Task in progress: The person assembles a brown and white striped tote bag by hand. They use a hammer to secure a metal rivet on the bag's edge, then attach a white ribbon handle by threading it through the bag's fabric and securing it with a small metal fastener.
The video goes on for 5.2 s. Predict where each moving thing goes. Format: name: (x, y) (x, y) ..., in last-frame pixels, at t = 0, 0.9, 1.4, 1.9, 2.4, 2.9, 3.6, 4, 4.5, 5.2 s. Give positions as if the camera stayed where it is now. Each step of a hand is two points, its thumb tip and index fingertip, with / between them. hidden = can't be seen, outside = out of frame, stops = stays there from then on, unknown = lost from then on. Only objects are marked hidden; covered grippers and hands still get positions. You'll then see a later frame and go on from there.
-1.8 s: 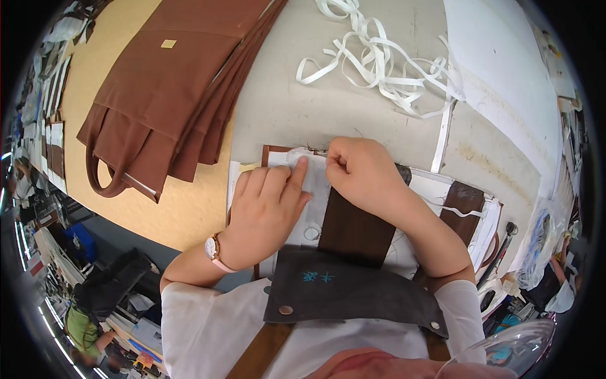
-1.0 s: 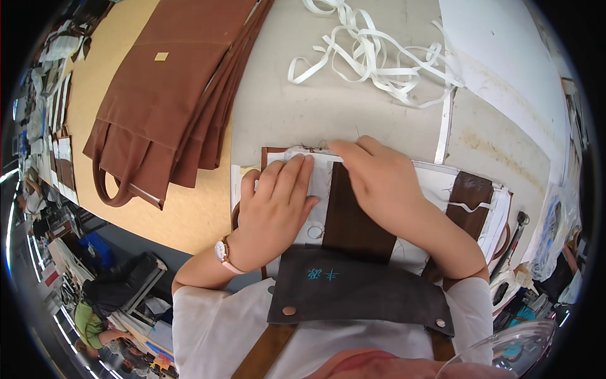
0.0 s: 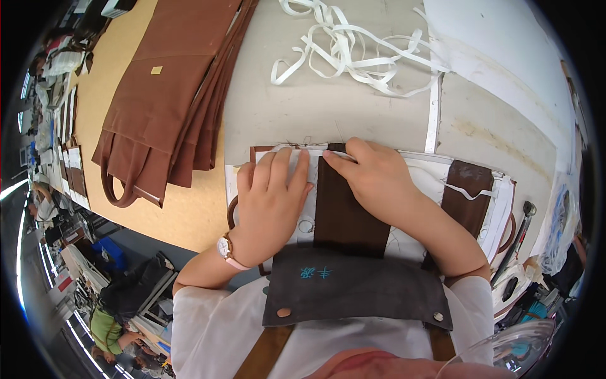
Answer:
brown and white striped tote bag: (381, 210) (389, 210) (391, 210) (397, 209) (399, 209) (404, 208) (409, 207) (413, 208) (415, 206) (418, 204)
white tape strip: (417, 168) (361, 156) (358, 156) (386, 162) (394, 159) (404, 157) (410, 162) (416, 160) (434, 166) (444, 168)
left hand: (306, 188)/(307, 152) (318, 198)/(323, 155) (321, 195)/(332, 156) (342, 208)/(346, 156) (341, 201)/(344, 151) (373, 202)/(393, 152) (371, 204)/(392, 159) (390, 196)/(422, 167) (423, 180)/(444, 168) (433, 197)/(457, 171)
right hand: (345, 171)/(330, 154) (389, 173)/(374, 161) (388, 175)/(374, 161) (416, 184)/(401, 163) (426, 173)/(409, 161) (419, 175)/(409, 158) (457, 166)/(465, 174) (454, 164)/(463, 170) (481, 176)/(485, 184) (475, 171)/(481, 179)

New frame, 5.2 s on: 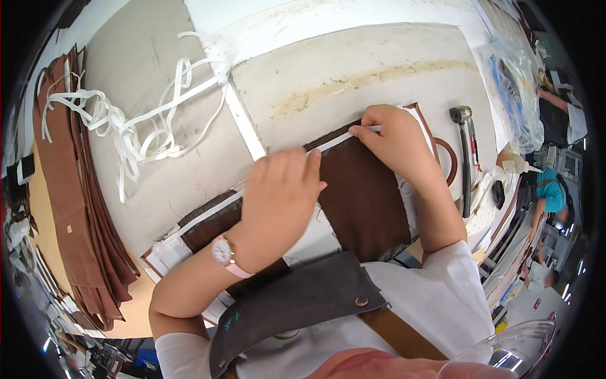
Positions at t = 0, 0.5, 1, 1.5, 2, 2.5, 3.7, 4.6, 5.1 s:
brown and white striped tote bag: (301, 210) (304, 208) (306, 205) (304, 203) (307, 203) (306, 202) (264, 239) (231, 258) (228, 261)
white tape strip: (322, 148) (342, 138) (344, 136) (329, 144) (282, 164) (279, 164) (239, 193) stops
left hand: (317, 192)/(321, 151) (330, 181)/(341, 146) (332, 181)/(343, 142) (341, 181)/(359, 135) (361, 168)/(369, 133) (358, 168)/(368, 132) (213, 270)/(188, 244) (218, 268)/(184, 238) (216, 270)/(184, 245)
right hand: (355, 129)/(369, 131) (388, 121)/(396, 129) (381, 119)/(383, 121) (383, 121)/(388, 117) (397, 120)/(405, 121) (408, 116)/(412, 114) (304, 170)/(287, 147) (187, 223)/(179, 223) (183, 229)/(171, 230)

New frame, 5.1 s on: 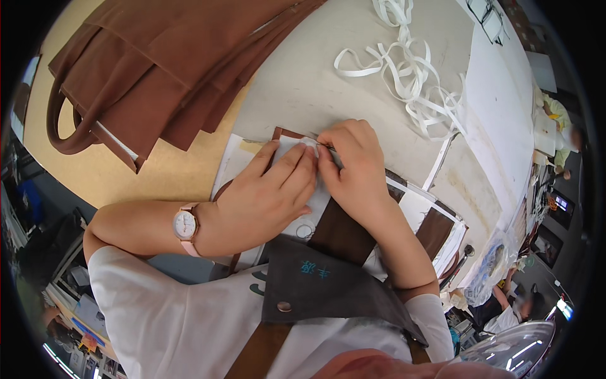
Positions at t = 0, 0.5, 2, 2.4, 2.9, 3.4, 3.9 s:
left hand: (297, 212)/(311, 165) (297, 206)/(304, 167) (266, 164)/(284, 139) (273, 154)/(296, 132) (264, 157)/(281, 133) (266, 179)/(286, 146) (265, 166)/(283, 133)
right hand: (323, 152)/(322, 141) (318, 160)/(312, 147) (324, 162)/(309, 141) (319, 162)/(305, 141) (317, 159)/(310, 137) (305, 148)/(302, 132) (308, 156)/(302, 135)

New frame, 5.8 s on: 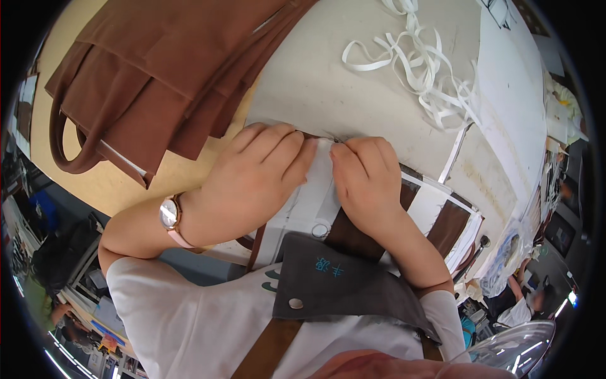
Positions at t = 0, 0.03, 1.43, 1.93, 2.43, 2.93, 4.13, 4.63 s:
left hand: (292, 183)/(315, 146) (292, 184)/(315, 148) (294, 193)/(320, 155) (295, 196)/(322, 153) (290, 192)/(317, 151) (289, 186)/(310, 148) (279, 175)/(300, 152) (296, 199)/(325, 156)
right hand: (338, 167)/(335, 147) (338, 166)/(335, 147) (342, 163)/(339, 147) (341, 151)/(336, 136) (337, 171)/(331, 152) (339, 161)/(326, 146) (324, 167)/(315, 142) (345, 156)/(349, 148)

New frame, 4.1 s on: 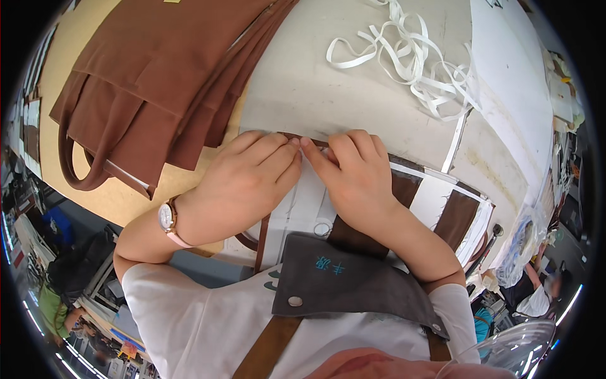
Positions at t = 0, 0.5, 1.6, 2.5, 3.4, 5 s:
brown and white striped tote bag: (379, 216) (381, 218) (382, 220) (384, 218) (383, 217) (394, 222)
left hand: (278, 178)/(296, 154) (298, 200)/(321, 156) (296, 192)/(320, 149) (308, 193)/(320, 147) (309, 193)/(335, 155) (298, 191)/(318, 153)
right hand: (322, 167)/(311, 143) (342, 154)/(345, 146) (347, 175)/(343, 161) (358, 161)/(357, 147) (360, 163)/(354, 152) (431, 183)/(433, 168)

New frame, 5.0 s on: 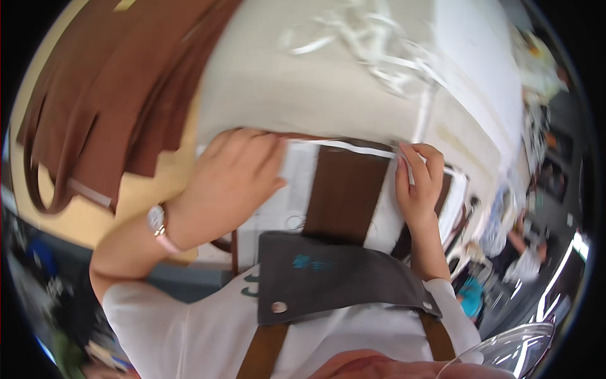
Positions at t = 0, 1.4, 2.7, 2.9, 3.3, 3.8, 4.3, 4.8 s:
brown and white striped tote bag: (369, 204) (371, 193) (375, 231) (386, 241) (385, 240) (385, 237) stops
red and black thread snips: hidden hidden (360, 234) (357, 255) (340, 252) (340, 248) (339, 247) (327, 222)
left hand: (266, 185)/(282, 143) (295, 113)/(288, 111) (305, 174)/(295, 165) (303, 188)/(296, 184) (299, 193)/(295, 191) stops
right hand: (402, 160)/(403, 145) (421, 274)/(423, 258) (375, 224)/(346, 241) (369, 227)/(339, 247) (348, 221)/(321, 246) (345, 218)/(319, 242) (344, 217)/(320, 240) (318, 221)/(311, 225)

